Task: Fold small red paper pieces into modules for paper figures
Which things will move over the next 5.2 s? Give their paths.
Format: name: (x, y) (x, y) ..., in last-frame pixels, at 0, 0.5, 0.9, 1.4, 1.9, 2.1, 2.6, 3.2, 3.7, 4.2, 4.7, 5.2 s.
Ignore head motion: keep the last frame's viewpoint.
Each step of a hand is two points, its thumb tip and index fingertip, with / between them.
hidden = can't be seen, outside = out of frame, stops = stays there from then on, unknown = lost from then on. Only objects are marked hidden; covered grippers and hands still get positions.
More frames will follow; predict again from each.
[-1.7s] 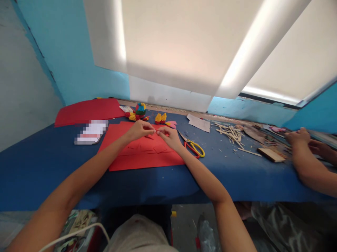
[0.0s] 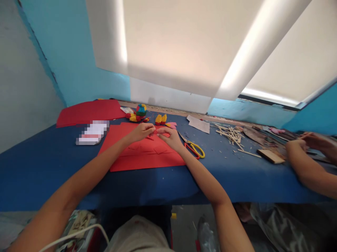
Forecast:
left hand: (155, 129)/(153, 135) (158, 131)/(153, 136) (157, 133)/(156, 132) (156, 133)/(155, 135) (152, 139)/(152, 138) (151, 138)/(151, 138) (156, 131)/(157, 132) (157, 132)/(160, 133) (157, 133)/(160, 134) (157, 134)/(158, 137) (157, 134)/(157, 137) (157, 137)/(158, 132)
right hand: (157, 134)/(156, 133) (158, 133)/(156, 131) (160, 132)/(158, 132) (158, 134)/(157, 131) (161, 131)/(162, 131) (161, 129)/(164, 129) (164, 128)/(165, 127) (164, 131)/(161, 132) (163, 133)/(160, 133) (161, 134)/(158, 135) (160, 135)/(157, 135) (161, 132)/(159, 132)

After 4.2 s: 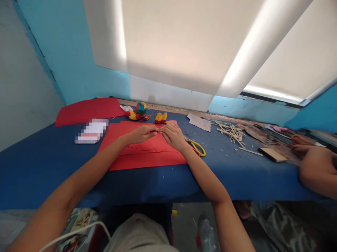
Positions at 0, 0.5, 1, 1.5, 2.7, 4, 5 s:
small red paper piece: (158, 131) (158, 131) (158, 129) (159, 128) (160, 129) (160, 129) (149, 140)
left hand: (157, 133)/(158, 136) (157, 132)/(156, 136) (157, 135)/(158, 131) (156, 130)/(156, 127) (158, 133)/(158, 131) (158, 133)/(158, 131) (148, 146)/(151, 143)
right hand: (161, 132)/(158, 133) (160, 133)/(156, 134) (161, 131)/(159, 130) (160, 131)/(160, 133) (160, 130)/(161, 132) (160, 129)/(162, 133) (165, 140)/(165, 137)

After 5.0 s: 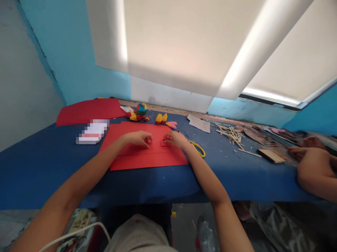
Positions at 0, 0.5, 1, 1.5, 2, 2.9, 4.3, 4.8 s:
small red paper piece: (150, 141) (150, 141) (155, 134) (154, 133) (152, 144) (154, 148) (159, 132) (159, 131)
left hand: (148, 147)/(151, 144) (149, 145)/(151, 141) (155, 134)/(155, 133) (155, 135)/(153, 138) (155, 142)/(150, 147) (152, 154)/(155, 149) (159, 135)/(158, 135) (160, 136)/(158, 136)
right hand: (165, 141)/(165, 138) (152, 148)/(151, 148) (157, 136)/(156, 137) (159, 141)/(154, 137) (153, 153)/(153, 151) (156, 155)/(154, 150) (159, 132)/(159, 131) (158, 132)/(160, 135)

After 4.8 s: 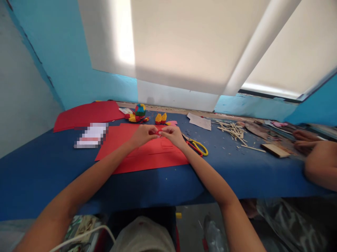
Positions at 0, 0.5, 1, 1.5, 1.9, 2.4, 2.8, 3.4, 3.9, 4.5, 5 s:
right hand: (158, 132)/(160, 135) (161, 130)/(162, 132) (162, 131)/(164, 127) (162, 134)/(160, 133) (161, 134)/(159, 134) (160, 137)/(156, 137) (161, 135)/(158, 136) (161, 133)/(160, 135) (160, 133)/(160, 135) (161, 127)/(160, 128) (163, 125)/(162, 129)

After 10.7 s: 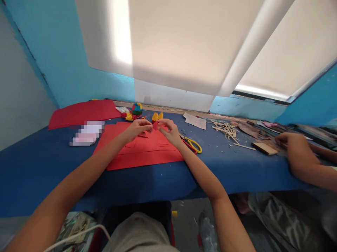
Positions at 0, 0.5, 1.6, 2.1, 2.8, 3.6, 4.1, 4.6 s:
small red paper piece: (155, 126) (156, 126) (156, 125) (156, 127) (154, 129) (155, 130) stops
left hand: (154, 127)/(153, 129) (154, 128)/(154, 129) (155, 124)/(153, 129) (154, 128)/(153, 132) (152, 131)/(153, 134) stops
right hand: (158, 127)/(157, 123) (156, 129)/(158, 124) (156, 127)/(158, 123) (156, 130)/(156, 131) (155, 130)/(154, 128) (157, 128)/(155, 130) (156, 129)/(155, 132) (155, 130)/(156, 133)

